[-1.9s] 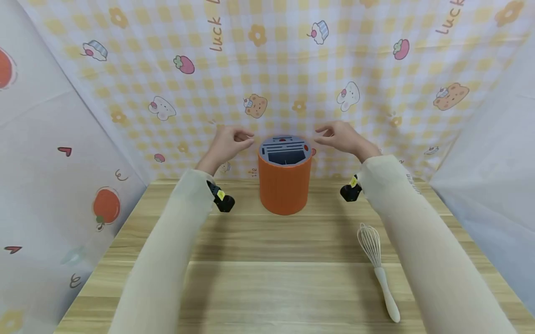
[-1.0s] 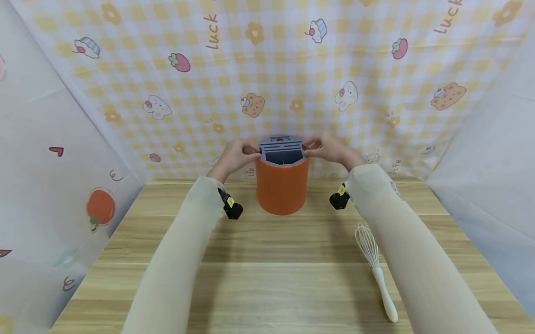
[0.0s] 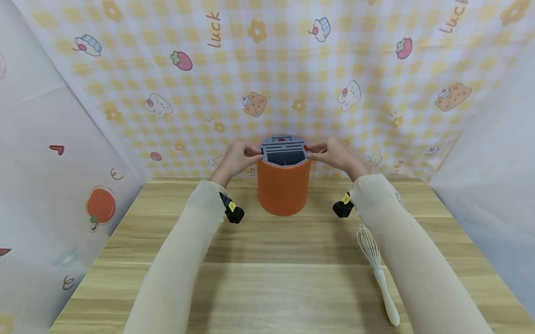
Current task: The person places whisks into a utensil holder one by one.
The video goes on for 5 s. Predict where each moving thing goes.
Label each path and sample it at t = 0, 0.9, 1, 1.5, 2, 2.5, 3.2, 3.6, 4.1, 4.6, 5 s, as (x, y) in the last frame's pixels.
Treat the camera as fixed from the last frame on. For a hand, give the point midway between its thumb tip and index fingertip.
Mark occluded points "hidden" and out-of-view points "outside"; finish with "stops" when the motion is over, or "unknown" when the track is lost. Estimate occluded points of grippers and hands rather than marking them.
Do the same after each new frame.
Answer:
orange utensil holder with gray top: (283, 176) (284, 179) (284, 179) (283, 183) (283, 186) (284, 189) (285, 196) (285, 201) (286, 206) (286, 212) (285, 219)
left hand: (259, 155) (260, 158) (260, 159) (259, 161) (259, 164) (259, 169) (258, 177) (257, 182) (257, 188) (256, 195) (254, 203)
right hand: (305, 152) (305, 155) (306, 156) (305, 157) (307, 161) (307, 166) (309, 175) (310, 181) (312, 187) (313, 194) (314, 200)

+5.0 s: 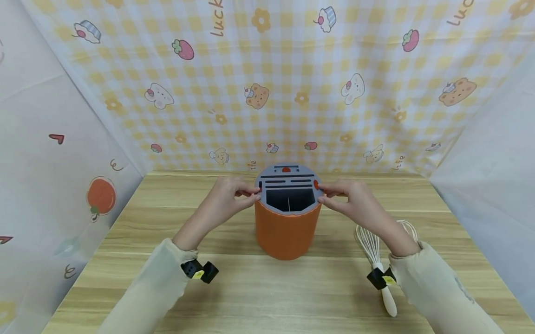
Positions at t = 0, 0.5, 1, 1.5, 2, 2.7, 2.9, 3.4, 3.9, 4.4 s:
orange utensil holder with gray top: (288, 212) (288, 220) stops
left hand: (257, 196) (256, 206) stops
right hand: (317, 194) (319, 205) (320, 209) (340, 211) (361, 223) (376, 243) (378, 248) (381, 265) (382, 277) (381, 283)

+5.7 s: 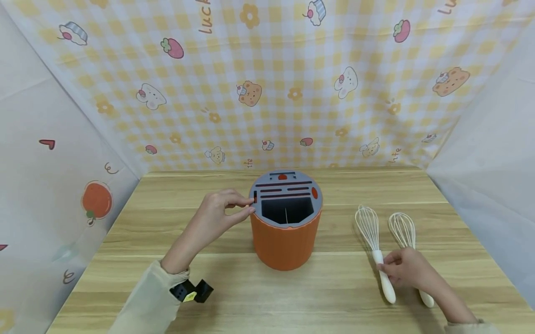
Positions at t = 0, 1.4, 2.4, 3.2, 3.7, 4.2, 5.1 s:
white whisk: (377, 252) (379, 228) (375, 209) (366, 195) (358, 188) (346, 177) (314, 161)
right hand: (379, 272) (380, 246) (374, 227) (366, 212) (357, 206) (345, 195) (314, 181)

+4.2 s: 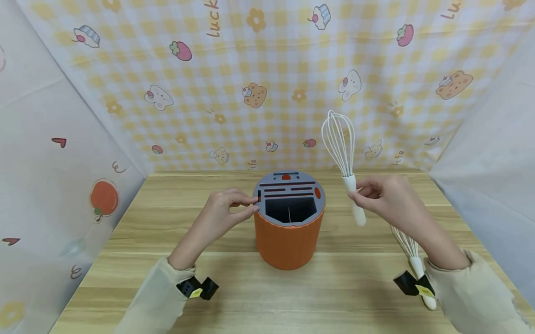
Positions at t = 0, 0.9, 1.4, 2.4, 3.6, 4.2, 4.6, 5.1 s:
white whisk: (349, 177) (319, 161) (303, 158) (288, 162) (274, 181) (272, 192) (270, 201) (270, 202)
right hand: (348, 195) (318, 180) (302, 177) (286, 180) (274, 195) (272, 205) (270, 212) (271, 215)

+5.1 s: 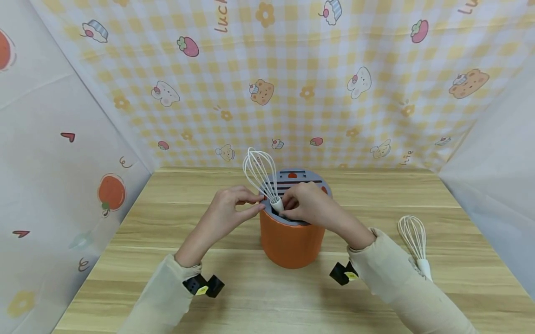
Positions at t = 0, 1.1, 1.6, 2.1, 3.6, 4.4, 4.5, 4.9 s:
white whisk: (276, 201) (277, 209) (279, 210) (285, 214) stops
right hand: (277, 214) (280, 211) (283, 208) (286, 205) (347, 193) (382, 206) (387, 209) (401, 222)

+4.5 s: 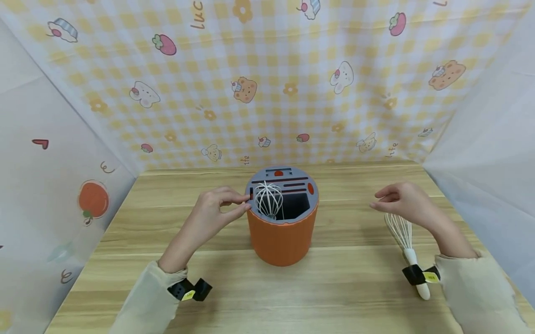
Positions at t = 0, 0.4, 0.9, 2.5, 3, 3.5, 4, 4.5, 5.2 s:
white whisk: (409, 250) (409, 250) (409, 250) (409, 250) (408, 251) (408, 250) (408, 250) (409, 245) (406, 234)
right hand: (372, 202) (386, 214) (399, 232) (417, 270) (415, 272) unknown

